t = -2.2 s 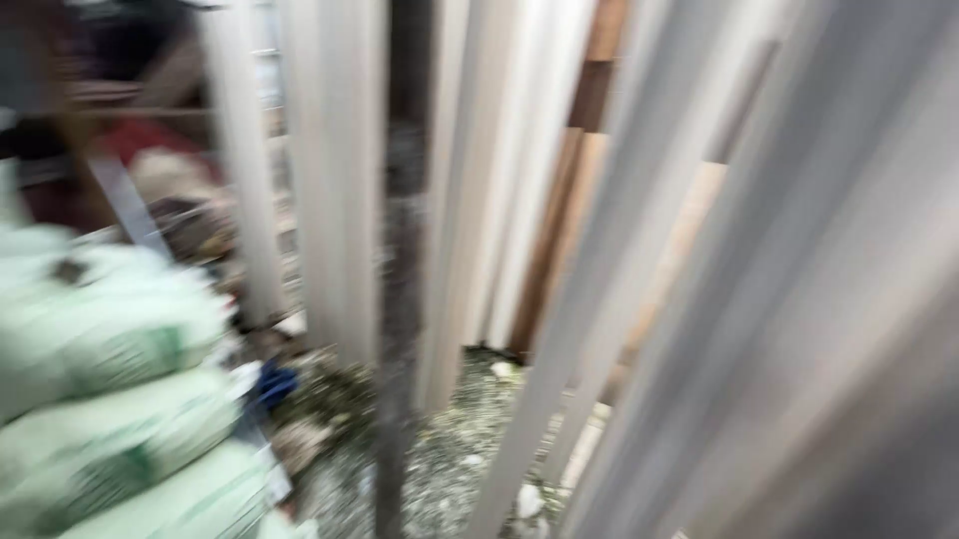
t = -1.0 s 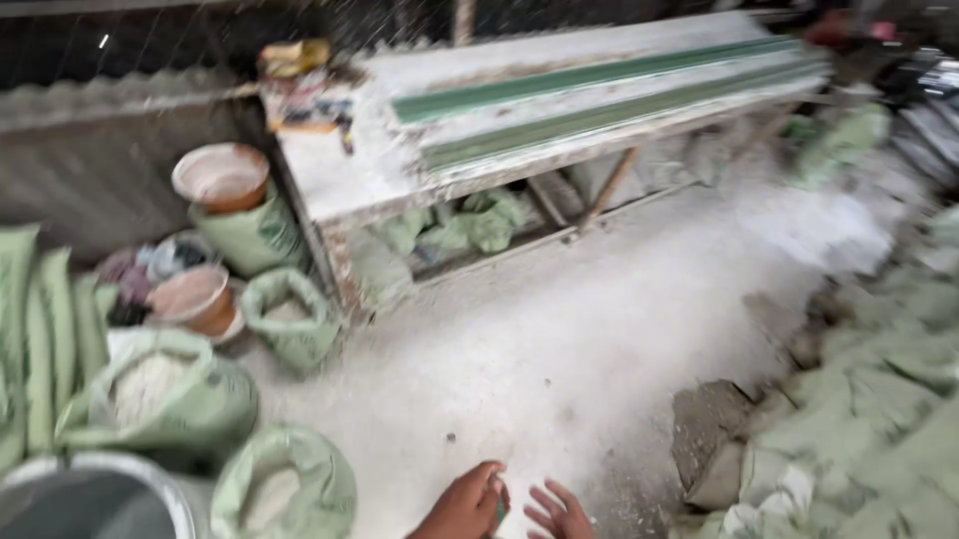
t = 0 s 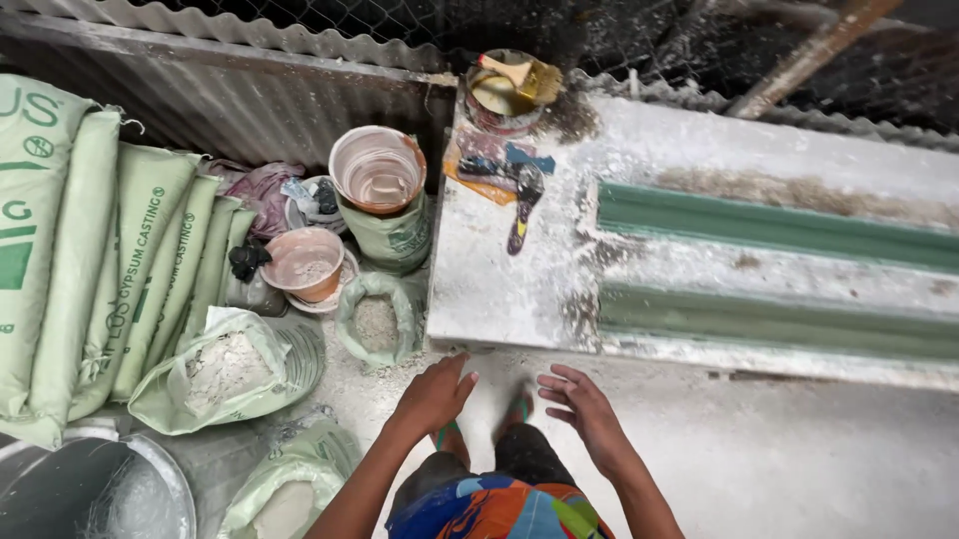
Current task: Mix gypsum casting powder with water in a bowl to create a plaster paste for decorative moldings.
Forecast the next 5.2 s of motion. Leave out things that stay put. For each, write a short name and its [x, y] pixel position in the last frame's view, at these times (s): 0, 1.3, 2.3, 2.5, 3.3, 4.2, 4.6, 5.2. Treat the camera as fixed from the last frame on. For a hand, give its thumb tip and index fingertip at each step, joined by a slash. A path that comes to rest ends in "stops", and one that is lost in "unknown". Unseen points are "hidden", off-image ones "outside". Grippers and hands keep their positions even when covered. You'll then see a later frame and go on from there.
plaster-coated orange bucket: [376, 171] [377, 181] [422, 201] [466, 212] [488, 226] stops
white square plastic scoop: hidden [382, 192] [432, 204] [470, 218] [491, 212] [516, 204] [565, 184] [558, 199]
round piece of hardened plaster: hidden hidden hidden hidden hidden [482, 205] [528, 181] [522, 196]
left hand: [472, 380]/[463, 359] [380, 222]/[375, 227] [390, 273]/[385, 259] [434, 278]/[428, 265] [470, 275]/[423, 238] [523, 213]/[441, 196] [414, 200]/[404, 187] [474, 245]/[469, 251]
right hand: [567, 385]/[549, 370] [500, 244]/[503, 223] [514, 229]/[508, 206] [520, 216]/[534, 176] [502, 234]/[497, 179] [539, 207]/[524, 194] [576, 190]/[590, 166] [561, 213]/[591, 183]

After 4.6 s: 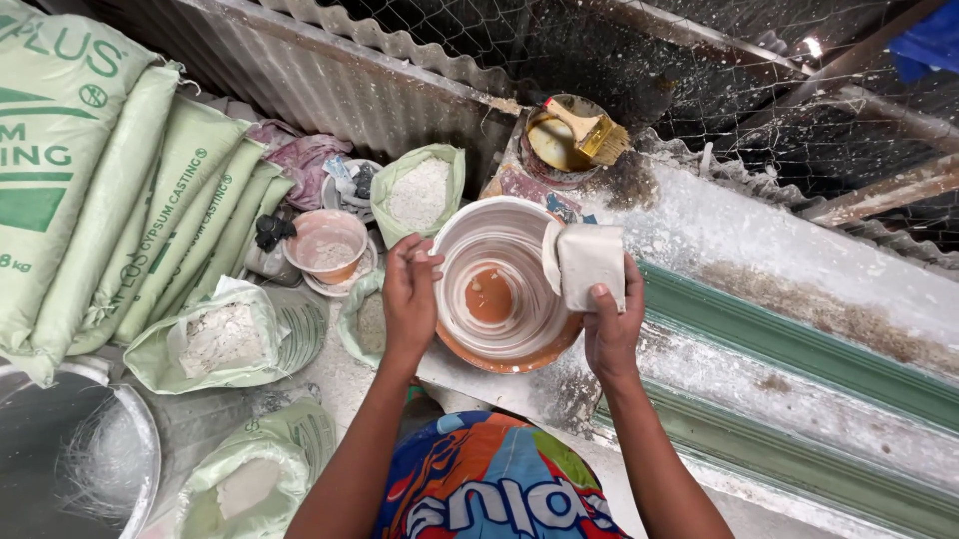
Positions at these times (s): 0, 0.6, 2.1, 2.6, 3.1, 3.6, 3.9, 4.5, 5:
white square plastic scoop: [590, 266] [580, 277] [530, 275] [534, 288] [567, 269] [537, 271] [524, 280] [515, 290] [506, 286]
round piece of hardened plaster: [551, 258] [542, 267] [486, 262] [478, 275] [400, 271] [365, 313] hidden hidden hidden
left hand: [424, 255]/[419, 236] [488, 283]/[483, 286] [496, 267]/[480, 244] [485, 269]/[483, 238] [371, 250]/[391, 250] [324, 307]/[311, 321] [371, 281]/[354, 260] [519, 283]/[498, 262] [502, 264]/[489, 246]
right hand: [598, 285]/[622, 257] [578, 299]/[620, 272] [546, 299]/[570, 269] [549, 296]/[566, 261] [580, 283]/[573, 256] [543, 279]/[560, 245] [538, 285]/[547, 261] [533, 279]/[533, 275] [537, 262]/[525, 264]

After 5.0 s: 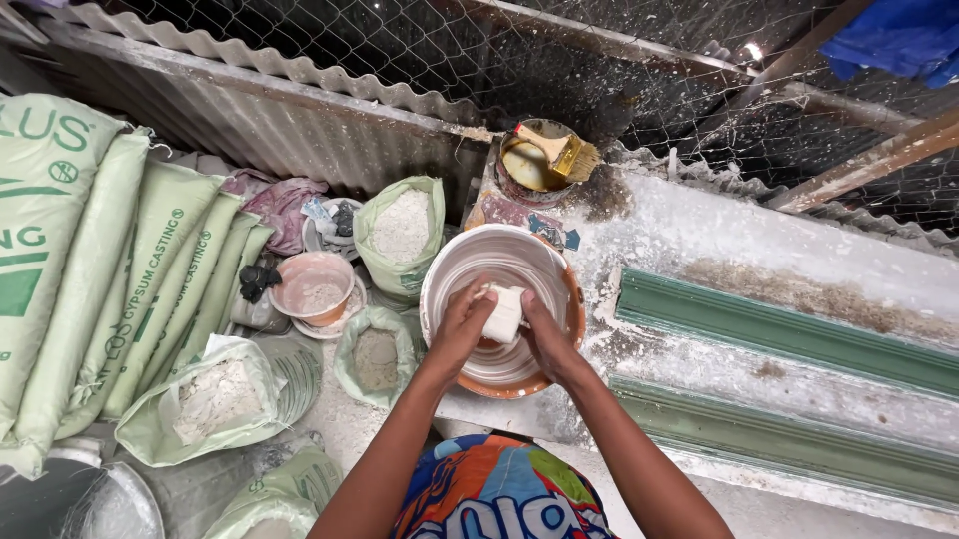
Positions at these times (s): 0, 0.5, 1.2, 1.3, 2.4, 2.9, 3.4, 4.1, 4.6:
white square plastic scoop: [502, 313] [500, 316] [507, 291] [504, 288] [491, 326] [486, 330] [482, 333] [489, 306] [475, 296]
putty knife with purple and yellow handle: hidden hidden hidden hidden [553, 250] [489, 294] [454, 308] [410, 328] [396, 347]
left hand: [497, 295]/[481, 276] [500, 305]/[476, 304] [532, 296]/[489, 285] [529, 294]/[486, 279] [472, 323]/[472, 296] [498, 308]/[509, 293] [466, 343]/[451, 328] [422, 378]/[403, 347] [447, 382]/[434, 361]
right hand: [529, 287]/[517, 288] [510, 302]/[508, 298] [522, 306]/[507, 307] [518, 312]/[514, 298] [553, 295]/[566, 276] [515, 341]/[511, 315] [518, 350]/[493, 316] [498, 334]/[514, 292] [489, 333]/[502, 299]

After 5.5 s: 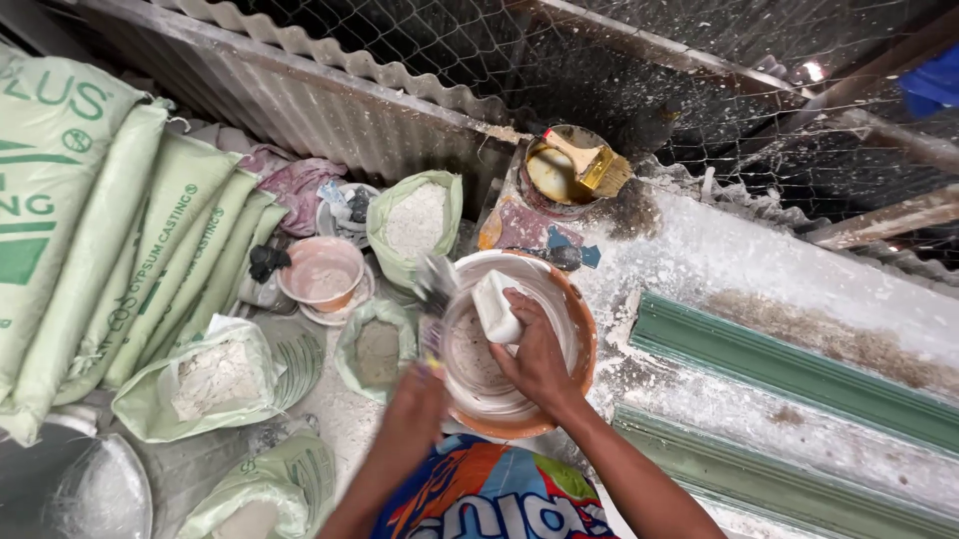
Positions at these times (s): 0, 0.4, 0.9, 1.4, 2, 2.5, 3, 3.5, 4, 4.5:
plaster-coated orange bucket: [506, 343] [506, 343] [506, 343] [506, 343] [506, 343] [499, 353] [514, 364] [529, 360] stops
white square plastic scoop: [498, 307] [505, 309] [519, 307] [521, 305] [574, 288] [606, 315] [615, 313] stops
putty knife with purple and yellow handle: [433, 329] [451, 329] [473, 305] [435, 298] [384, 246] [567, 268] stops
left hand: [434, 374]/[441, 380] [449, 375]/[458, 389] [465, 352]/[477, 350] [444, 355]/[456, 360] [416, 312]/[429, 315] [452, 276]/[456, 270] [469, 272]/[479, 278] [519, 293]/[528, 266] [497, 289]/[504, 274] [510, 297]/[508, 249]
right hand: [492, 343]/[514, 311] [509, 331]/[534, 289] [542, 295]/[512, 299] [530, 312]/[542, 272] [601, 290]/[632, 257] [638, 333]/[615, 334] [587, 347]/[596, 320] [558, 303]/[553, 269] [552, 296]/[559, 282] [536, 285]/[531, 268]

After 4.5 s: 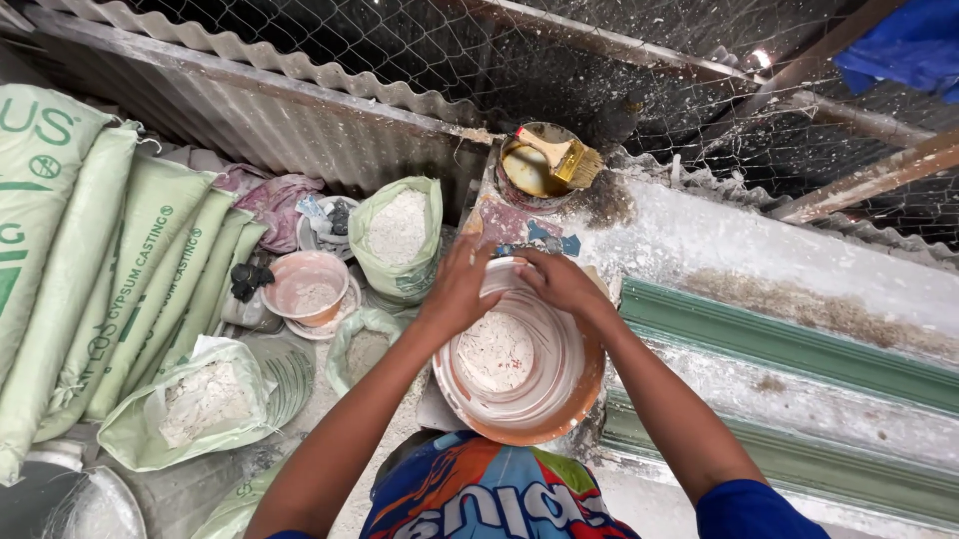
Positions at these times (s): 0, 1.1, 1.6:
plaster-coated orange bucket: [518, 352] [512, 357] [502, 362]
left hand: [495, 286]/[489, 240] [449, 324]/[441, 281] [402, 303]/[384, 289]
right hand: [519, 273]/[513, 257] [527, 278]/[535, 259] [585, 346]/[590, 332]

